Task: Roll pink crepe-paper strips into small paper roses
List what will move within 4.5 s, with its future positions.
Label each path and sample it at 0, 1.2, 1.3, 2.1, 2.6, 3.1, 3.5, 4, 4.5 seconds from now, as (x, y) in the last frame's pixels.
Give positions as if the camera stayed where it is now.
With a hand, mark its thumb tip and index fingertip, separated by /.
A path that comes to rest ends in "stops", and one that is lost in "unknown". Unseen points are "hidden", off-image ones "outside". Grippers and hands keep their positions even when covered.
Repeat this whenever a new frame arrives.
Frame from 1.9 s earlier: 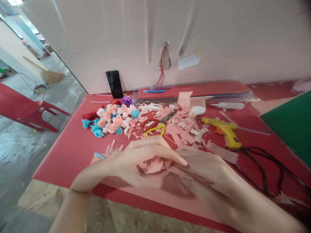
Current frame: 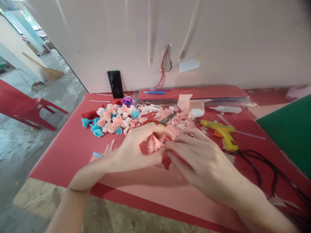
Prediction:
pink crepe-paper rose: (155, 144) (158, 139) (157, 138) (165, 137) (183, 148) (169, 164) (168, 170) (171, 177) (171, 192)
left hand: (161, 149)/(174, 140) (164, 140)/(154, 125) (162, 139)/(153, 124) (166, 145)/(155, 123) (156, 145)/(167, 139) (167, 154)/(166, 159) (168, 155)/(166, 169) (171, 163)/(169, 172) (170, 182)/(174, 185)
right hand: (173, 147)/(164, 151) (166, 141)/(165, 154) (166, 140)/(160, 147) (161, 145)/(162, 160) (173, 142)/(173, 152) (176, 146)/(173, 158) (178, 156)/(170, 163) (180, 158)/(177, 170) (177, 169)/(168, 182)

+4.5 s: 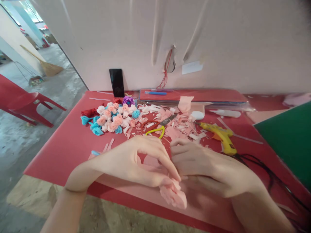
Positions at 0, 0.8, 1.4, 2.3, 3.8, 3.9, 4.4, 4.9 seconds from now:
pink crepe-paper rose: (173, 195) (177, 210) (175, 210) (176, 176) (166, 178) (166, 177) (163, 173) (166, 169)
left hand: (174, 185)/(178, 188) (173, 194)/(173, 198) (168, 198)/(174, 202) (173, 166)/(176, 168) (163, 171)/(166, 182) (164, 170)/(165, 181) (165, 165)/(164, 172) (169, 155)/(170, 160)
right hand: (180, 171)/(170, 184) (182, 185)/(174, 201) (183, 185)/(174, 198) (179, 165)/(188, 174) (172, 165)/(173, 178) (171, 165)/(171, 176) unknown

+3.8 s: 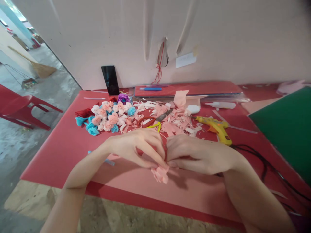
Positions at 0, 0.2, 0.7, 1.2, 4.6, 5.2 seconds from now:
pink crepe-paper rose: (161, 173) (161, 173) (159, 169) (161, 165) (174, 144) (172, 143)
left hand: (158, 167)/(161, 177) (159, 166)/(160, 177) (160, 161)/(160, 168) (163, 151)/(165, 156) (166, 140)/(166, 146) (164, 142)/(164, 152)

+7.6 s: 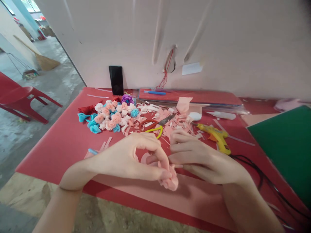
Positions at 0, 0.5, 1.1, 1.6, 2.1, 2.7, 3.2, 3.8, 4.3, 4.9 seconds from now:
pink crepe-paper rose: (169, 179) (165, 167) (162, 145) (162, 150) (163, 154) (165, 147) (165, 144) (164, 146) (162, 174) (167, 194)
left hand: (168, 175)/(163, 178) (161, 159)/(162, 168) (157, 145)/(162, 146) (153, 142)/(164, 142) (158, 142)/(163, 144) (160, 143)/(165, 150) (155, 138)/(158, 148) (151, 139)/(167, 136) (171, 161)/(168, 174) (170, 182)/(165, 185)
right hand: (175, 160)/(171, 171) (181, 156)/(178, 167) (173, 147)/(172, 160) (170, 151)/(171, 166) (170, 150)/(171, 170) (172, 152)/(169, 166) (173, 150)/(171, 152) (181, 149)/(172, 156) (179, 160)/(179, 178) (178, 176)/(178, 186)

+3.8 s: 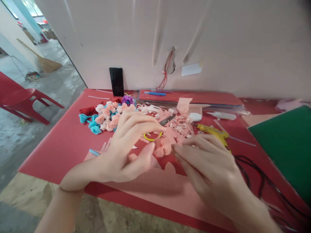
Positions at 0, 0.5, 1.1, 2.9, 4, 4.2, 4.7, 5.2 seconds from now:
pink crepe-paper rose: (163, 146) (162, 174) (166, 193) (189, 145) (181, 153) (179, 160) (173, 174) (172, 172)
left hand: (151, 139)/(166, 136) (170, 161)/(167, 173) (169, 181)/(164, 184) (173, 152)/(168, 140) (172, 156)/(168, 159) (182, 175)/(179, 156) (177, 185)/(185, 176) (173, 180)/(182, 170)
right hand: (181, 149)/(171, 156) (178, 160)/(179, 177) (177, 176)/(178, 186) (172, 146)/(170, 154) unknown

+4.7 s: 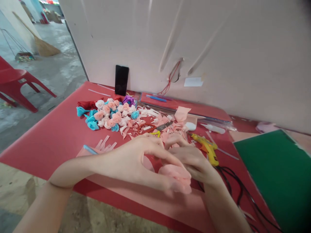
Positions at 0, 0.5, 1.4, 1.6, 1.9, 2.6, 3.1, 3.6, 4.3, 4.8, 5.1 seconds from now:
pink crepe-paper rose: (175, 179) (177, 177) (199, 125) (212, 121) (232, 113) (175, 138) (176, 139) (176, 144) (173, 147) (173, 144) (173, 152)
left hand: (182, 190)/(189, 182) (182, 185)/(186, 176) (175, 152)/(176, 158) (167, 152)/(168, 157) (151, 136)/(150, 142) (181, 149)/(176, 153) (178, 148)/(168, 161) (168, 142)/(164, 153) (170, 141)/(180, 147) (166, 142)/(168, 146) (160, 147)/(163, 151)
right hand: (177, 168)/(166, 167) (183, 161)/(174, 172) (188, 133)/(177, 140) (203, 129)/(191, 132) (226, 121)/(214, 128) (181, 148)/(174, 173) (167, 150)/(160, 162) (166, 144)/(165, 156) (176, 144)/(165, 146) (173, 142)/(166, 147) (176, 148)/(166, 153)

